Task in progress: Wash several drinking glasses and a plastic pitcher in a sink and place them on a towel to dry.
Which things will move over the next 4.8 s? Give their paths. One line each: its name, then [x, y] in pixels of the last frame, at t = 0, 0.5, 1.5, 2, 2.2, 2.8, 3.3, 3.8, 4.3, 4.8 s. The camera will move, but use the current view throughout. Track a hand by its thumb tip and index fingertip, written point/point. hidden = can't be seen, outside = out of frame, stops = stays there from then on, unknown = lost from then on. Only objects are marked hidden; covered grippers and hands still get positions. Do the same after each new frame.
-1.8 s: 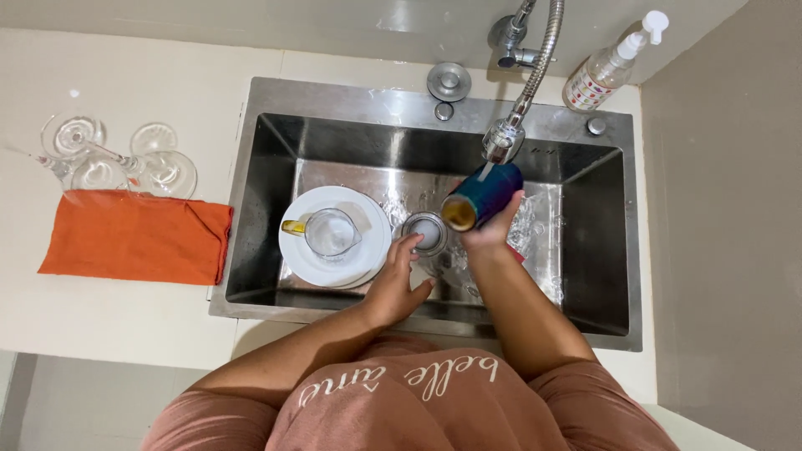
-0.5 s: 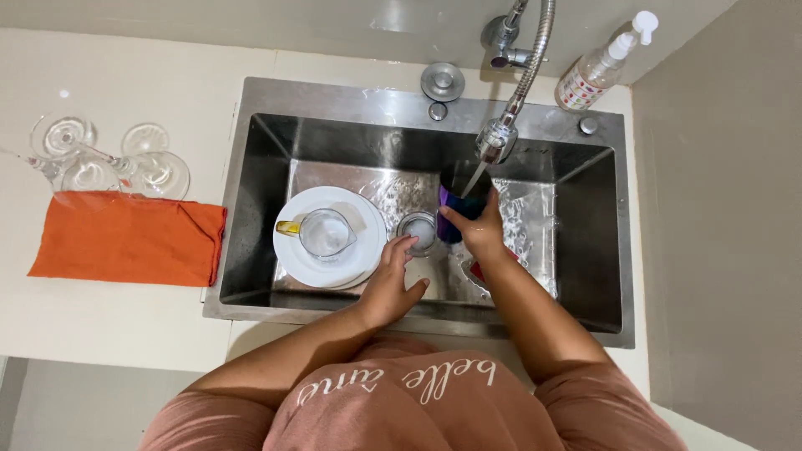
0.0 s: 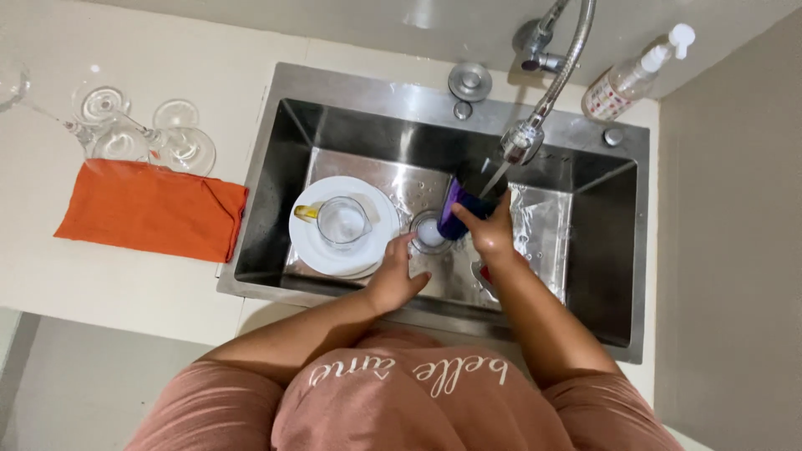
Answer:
iridescent blue metal tumbler: [470, 200] [461, 217] [453, 237] [455, 224] [451, 229] [456, 219] [472, 225] [465, 237] [371, 143] [172, 79]
clear wine glass: [170, 144] [170, 144] [170, 144] [170, 144] [170, 144] [170, 144] [170, 144] [159, 117] [147, 104] [160, 111]
left hand: [427, 274]/[412, 232] [441, 272]/[406, 215] [461, 267]/[452, 211] [423, 257]/[420, 250] [414, 261]/[418, 247] [370, 233]/[367, 211] [175, 143]/[132, 115] [160, 111]/[159, 101] [153, 99]/[152, 92] [113, 142]/[108, 137]
right hand: [457, 208]/[491, 180] [495, 208]/[470, 201] [446, 251]/[473, 204] [446, 245]/[480, 199] [444, 249]/[480, 199] [453, 234]/[498, 187] [467, 231]/[534, 212] [459, 246]/[524, 222] [386, 163]/[430, 113] [218, 115]/[246, 55]

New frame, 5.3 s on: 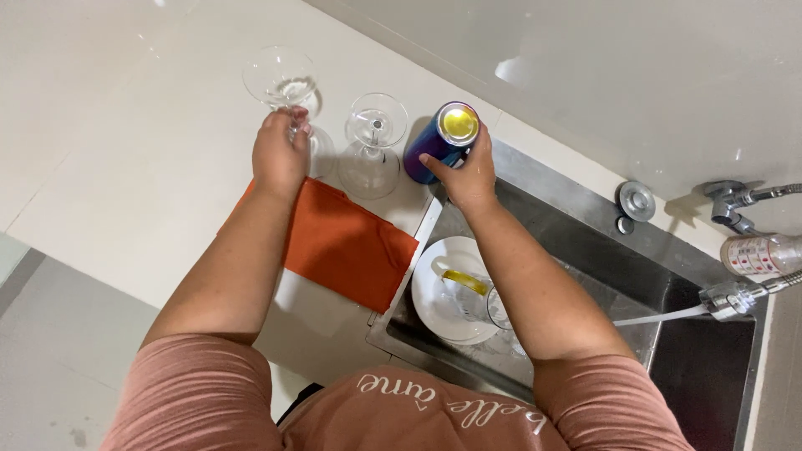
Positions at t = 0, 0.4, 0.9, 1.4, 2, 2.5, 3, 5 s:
clear stemmed glass: [301, 135] [308, 131] [319, 119] stops
clear ribbed pitcher with yellow handle: [482, 301] [482, 301] [482, 301] [482, 301] [482, 301] [482, 301] [538, 274] [586, 307]
left hand: [305, 129]/[304, 116] [314, 121]/[311, 106] [278, 201]/[266, 170] [370, 291]/[373, 266] [375, 400]/[383, 378] [351, 443]/[353, 418] outside/[354, 440] [329, 406]/[325, 386]
right hand: [422, 159]/[468, 115] [416, 156]/[461, 111] [600, 245]/[627, 218] [641, 393]/[625, 390] [633, 273]/[629, 275] [526, 284]/[545, 251] [560, 275]/[561, 272] [638, 310]/[610, 308]

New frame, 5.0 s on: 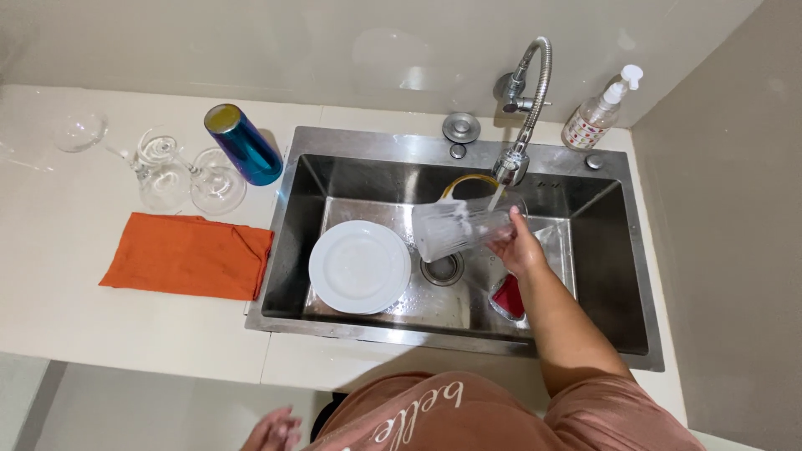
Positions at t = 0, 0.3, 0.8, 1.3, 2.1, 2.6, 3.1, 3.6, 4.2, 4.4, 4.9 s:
clear ribbed pitcher with yellow handle: [466, 225] [471, 218] [483, 234] [494, 246] [495, 246] [514, 232] [496, 225] [469, 233] [483, 230] [498, 222] [484, 218]
left hand: [286, 418]/[286, 405] [369, 305]/[369, 282] [433, 245]/[417, 242] [446, 264]/[432, 259] [456, 268]/[434, 267] [462, 248]/[456, 239] [448, 247]/[432, 223] [426, 246]/[410, 225] [472, 216]/[469, 209] [489, 216]/[478, 213] [473, 246]/[472, 238]
right hand: [515, 207]/[499, 219] [518, 211]/[503, 232] [523, 231]/[515, 245] [526, 240]/[521, 261] [541, 244]/[529, 253] [548, 245]/[539, 249] [533, 247]/[520, 254] [486, 248]/[492, 255] [498, 250]/[513, 243] [513, 233]/[523, 219] [489, 228]/[478, 231]

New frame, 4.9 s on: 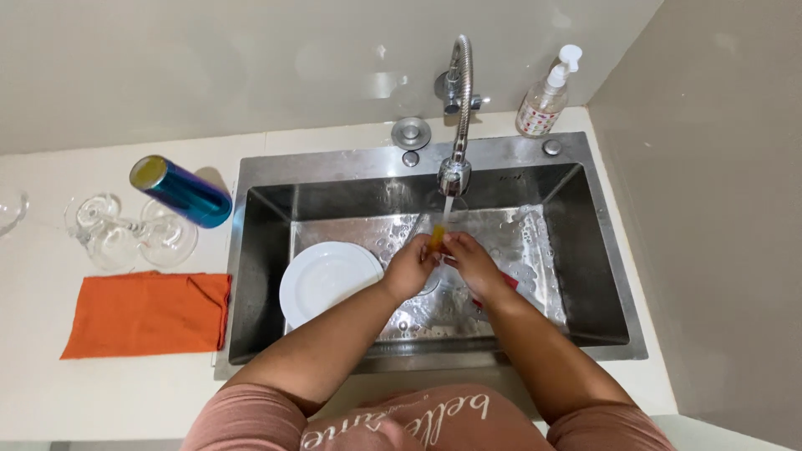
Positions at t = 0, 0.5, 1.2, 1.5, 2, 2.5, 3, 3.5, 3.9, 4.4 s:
clear ribbed pitcher with yellow handle: [432, 234] [427, 245] [437, 246] [449, 259] [486, 261] [484, 237] [440, 253] [452, 267] [459, 237] [443, 231]
left hand: [436, 257]/[434, 248] [434, 291]/[443, 272] [399, 279]/[399, 264] [397, 282]/[397, 269] [401, 288]/[399, 280] [393, 286]/[393, 279] [413, 260]/[406, 243] [449, 215]/[459, 222] [400, 220]/[421, 230] [420, 238]/[413, 206]
right hand: [449, 235]/[440, 239] [453, 233]/[447, 239] [452, 231]/[452, 240] [454, 240]/[461, 244] [430, 274]/[436, 274] [438, 233]/[441, 233] [477, 219]/[469, 232] [512, 245]/[500, 255] [526, 234]/[514, 242] [474, 244]/[464, 244]

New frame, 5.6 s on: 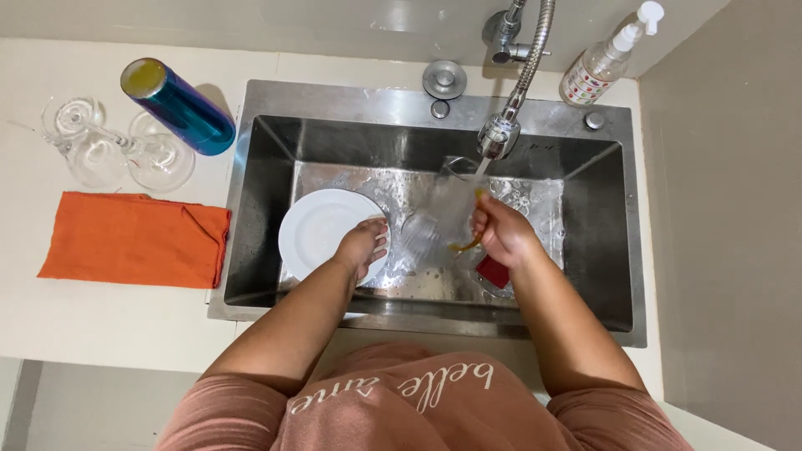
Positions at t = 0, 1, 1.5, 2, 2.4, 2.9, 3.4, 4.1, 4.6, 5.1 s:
clear ribbed pitcher with yellow handle: [445, 213] [451, 219] [450, 222] [470, 229] [457, 230] [473, 248] [510, 236] [480, 222] [465, 220] [487, 200]
left hand: [381, 225]/[386, 221] [387, 232]/[397, 231] [385, 231]/[394, 230] [383, 233]/[393, 232] [383, 231]/[392, 231] [380, 237]/[387, 237] [375, 237]/[381, 237] [377, 238]/[383, 238] [373, 241]/[382, 239] [395, 231]/[401, 232]
right hand: [484, 197]/[477, 203] [471, 217]/[470, 230] [477, 219]/[477, 237] [488, 219]/[488, 242] [475, 212]/[478, 235] [458, 220]/[468, 220] [448, 239]/[452, 239] [482, 195]/[484, 200] [523, 192]/[513, 205] [551, 208]/[535, 216]

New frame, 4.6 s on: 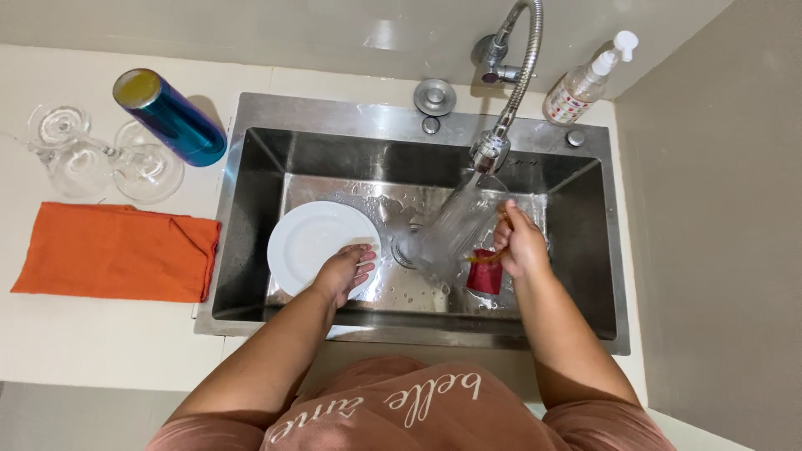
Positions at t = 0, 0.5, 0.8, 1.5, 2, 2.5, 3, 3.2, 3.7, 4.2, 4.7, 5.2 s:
clear ribbed pitcher with yellow handle: [455, 229] [476, 209] [484, 208] [471, 204] [438, 211] [437, 229] [446, 231] [460, 242] [469, 252] [468, 254] [499, 253] [458, 224]
left hand: [362, 249]/[371, 248] [384, 240]/[390, 240] [421, 213]/[421, 219] [430, 187]/[427, 197] [377, 199]/[393, 211] [392, 242]/[395, 238] [394, 250]/[398, 246] [394, 248]/[398, 249] [383, 254]/[392, 254] [386, 258]/[393, 259] [407, 266]/[406, 253] [411, 259]/[410, 248]
right hand: [512, 202]/[502, 215] [537, 218]/[523, 226] [545, 235]/[532, 238] [502, 241]/[497, 242] [481, 227]/[481, 220] [481, 226]/[478, 213] [492, 218]/[489, 216] [482, 221]/[483, 222] [477, 235]/[481, 235] [472, 235]/[479, 231] [450, 260]/[450, 235] [388, 270]/[387, 265]

